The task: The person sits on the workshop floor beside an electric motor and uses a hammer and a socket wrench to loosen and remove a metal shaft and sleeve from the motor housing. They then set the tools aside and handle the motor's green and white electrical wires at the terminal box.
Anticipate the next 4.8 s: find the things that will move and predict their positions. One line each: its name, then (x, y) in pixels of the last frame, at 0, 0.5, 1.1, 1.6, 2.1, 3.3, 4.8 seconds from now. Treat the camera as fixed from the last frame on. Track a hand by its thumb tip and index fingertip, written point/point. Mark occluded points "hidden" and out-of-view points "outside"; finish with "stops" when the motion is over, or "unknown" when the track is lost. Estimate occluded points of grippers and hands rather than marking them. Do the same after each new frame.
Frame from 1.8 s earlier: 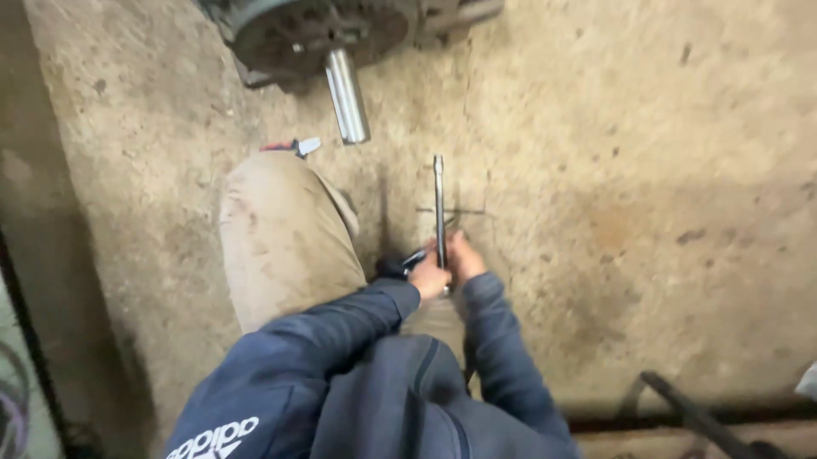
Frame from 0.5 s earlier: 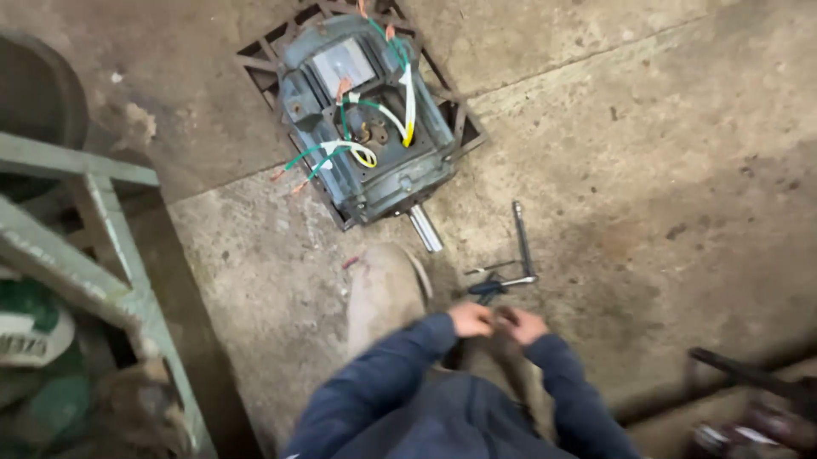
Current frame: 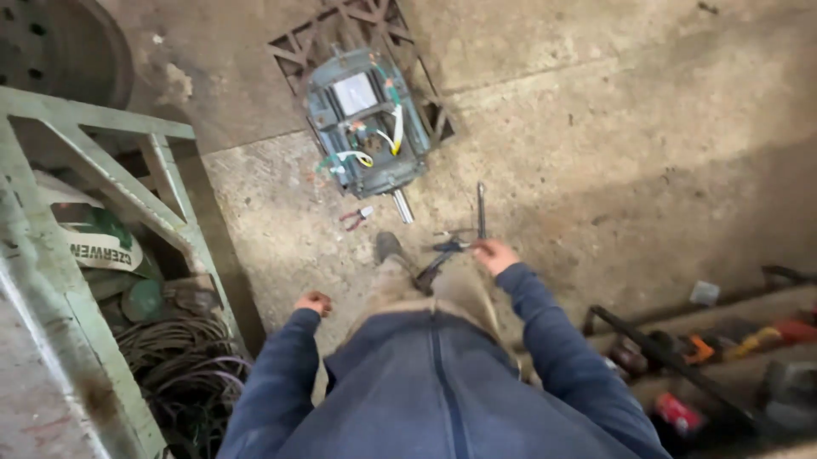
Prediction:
rusty metal cart with pull handle: (351, 51) (351, 51) (351, 51) (351, 51) (351, 51) (351, 51) (334, 16)
blue-grey electric motor: (364, 125) (364, 125) (364, 125) (364, 125) (364, 125) hidden (347, 48)
left hand: (335, 290)/(337, 287) (451, 161)/(451, 161) (512, 88)/(510, 93) outside outside outside outside
right hand: (477, 253)/(475, 244) (617, 231)/(613, 230) outside outside outside outside outside

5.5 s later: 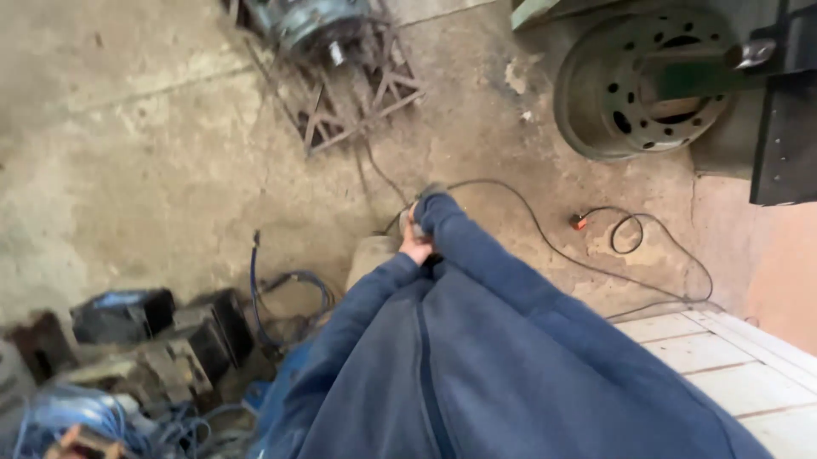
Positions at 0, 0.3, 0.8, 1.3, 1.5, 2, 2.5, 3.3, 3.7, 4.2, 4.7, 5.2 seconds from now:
rusty metal cart with pull handle: (345, 87) (347, 99) (341, 114) (360, 120) (364, 131) (407, 186) (430, 251) (445, 271) (444, 274) (421, 251) (483, 226) (483, 226)
blue-grey electric motor: (313, 19) (325, 42) (315, 54) (330, 52) (328, 74) (371, 112) hidden hidden hidden hidden hidden hidden
left hand: (439, 245)/(409, 218) (441, 241)/(431, 233) (438, 290)/(431, 278) (461, 285)/(453, 270) (473, 295)/(466, 281) (483, 344)/(479, 329) (482, 409)/(471, 396) (519, 400)/(503, 390) (502, 397)/(489, 390) (350, 405)/(337, 397) (374, 356)/(367, 347) (457, 378)/(453, 374)
right hand: (415, 207)/(422, 203) (403, 228)/(410, 224) (441, 297)/(446, 273) (462, 271)/(458, 264) (477, 290)/(471, 280) (495, 348)/(489, 336) (487, 414)/(485, 399) (530, 406)/(532, 395) (535, 402)/(526, 387) (586, 340)/(589, 330) (582, 331)/(581, 321) (618, 266)/(613, 257)

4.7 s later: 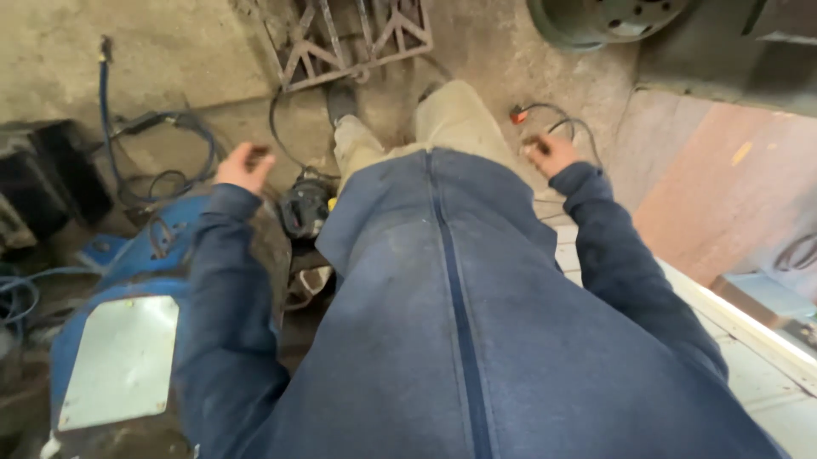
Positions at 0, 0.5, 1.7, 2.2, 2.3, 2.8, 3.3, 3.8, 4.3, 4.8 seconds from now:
left hand: (270, 159)/(261, 149) (373, 210)/(369, 206) (426, 252)/(424, 250) (487, 212)/(480, 209) (521, 201)/(513, 198) (592, 212)/(586, 210) (616, 216)/(611, 216) (561, 197)/(552, 199) (493, 229)/(486, 228) (460, 264)/(454, 261)
right hand: (525, 149)/(525, 142) (573, 92)/(569, 85) (543, 94)/(540, 87) (547, 26)/(543, 18) (542, 3)/outside (568, 33)/(559, 28) (585, 69)/(574, 66) outside outside (525, 135)/(519, 127)

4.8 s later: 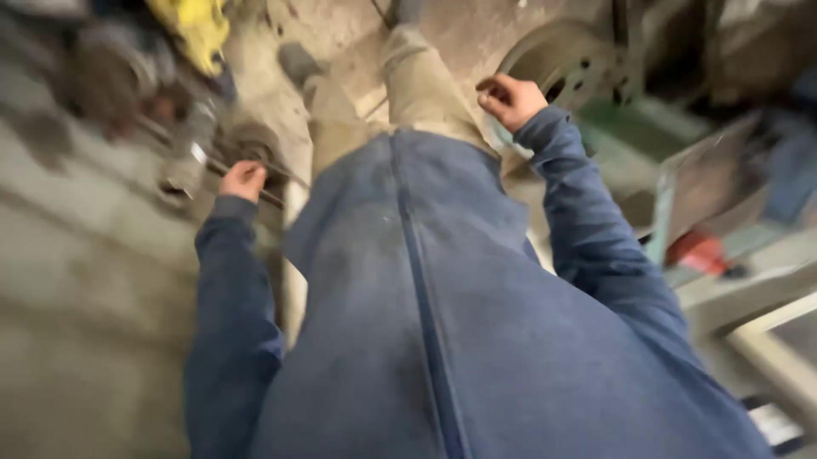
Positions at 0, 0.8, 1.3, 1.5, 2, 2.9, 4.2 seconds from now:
left hand: (268, 172)/(263, 164) (229, 83)/(227, 77) outside (370, 19)/(364, 18) outside outside outside
right hand: (484, 93)/(483, 84) (464, 145)/(465, 136) (593, 28)/(596, 29) outside outside outside outside

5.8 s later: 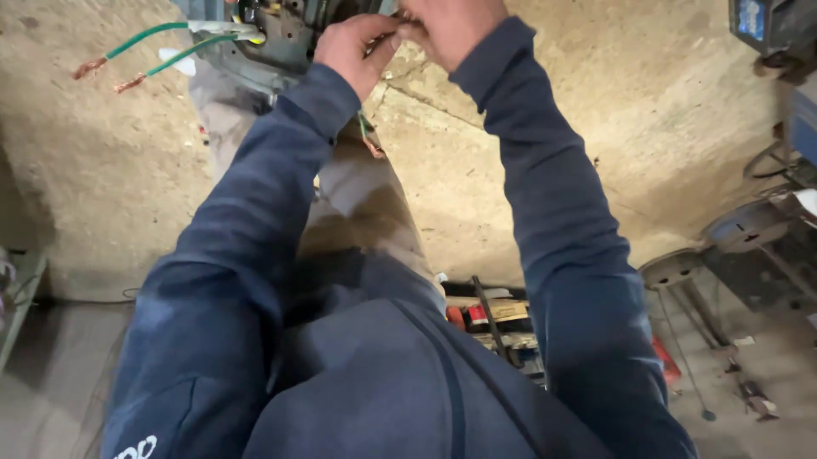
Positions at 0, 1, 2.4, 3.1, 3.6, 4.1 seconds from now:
bunch of green and white wires: (380, 38) (389, 54) (403, 7) (401, 5) (400, 10) outside
left hand: (396, 40)/(395, 25) (386, 74)/(394, 62) (382, 16)/outside (375, 14)/outside (392, 32)/outside outside

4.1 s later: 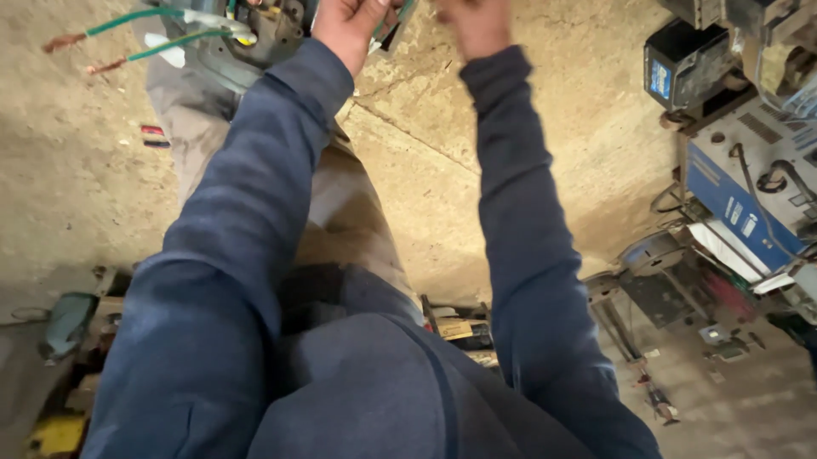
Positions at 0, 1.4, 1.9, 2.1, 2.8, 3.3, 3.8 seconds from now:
bunch of green and white wires: (398, 15) (402, 64) (394, 87) (394, 102) (392, 119) (372, 113) (400, 119)
left hand: outside/(398, 5) (410, 30)/(418, 21) (422, 100)/(424, 92) (414, 116)/(418, 105) (408, 121)/(409, 111) (392, 131)/(403, 118) (400, 115)/(402, 105)
right hand: outside/(452, 2) (423, 43)/outside (431, 83)/(434, 107) (436, 100)/(435, 124) (415, 121)/(430, 120) (406, 124)/(401, 144) (432, 121)/(441, 105)

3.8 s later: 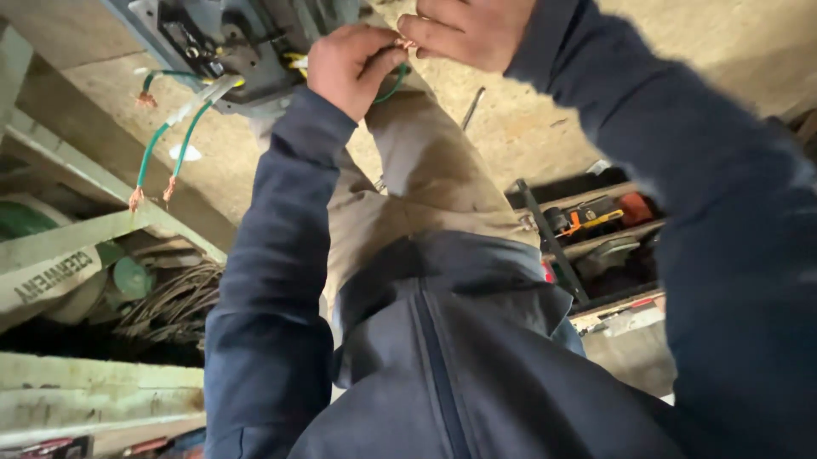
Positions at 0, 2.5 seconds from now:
bunch of green and white wires: (393, 66) (372, 9)
left hand: (399, 52)/(395, 39) (382, 5)/outside
right hand: (424, 44)/(418, 18) (381, 11)/outside

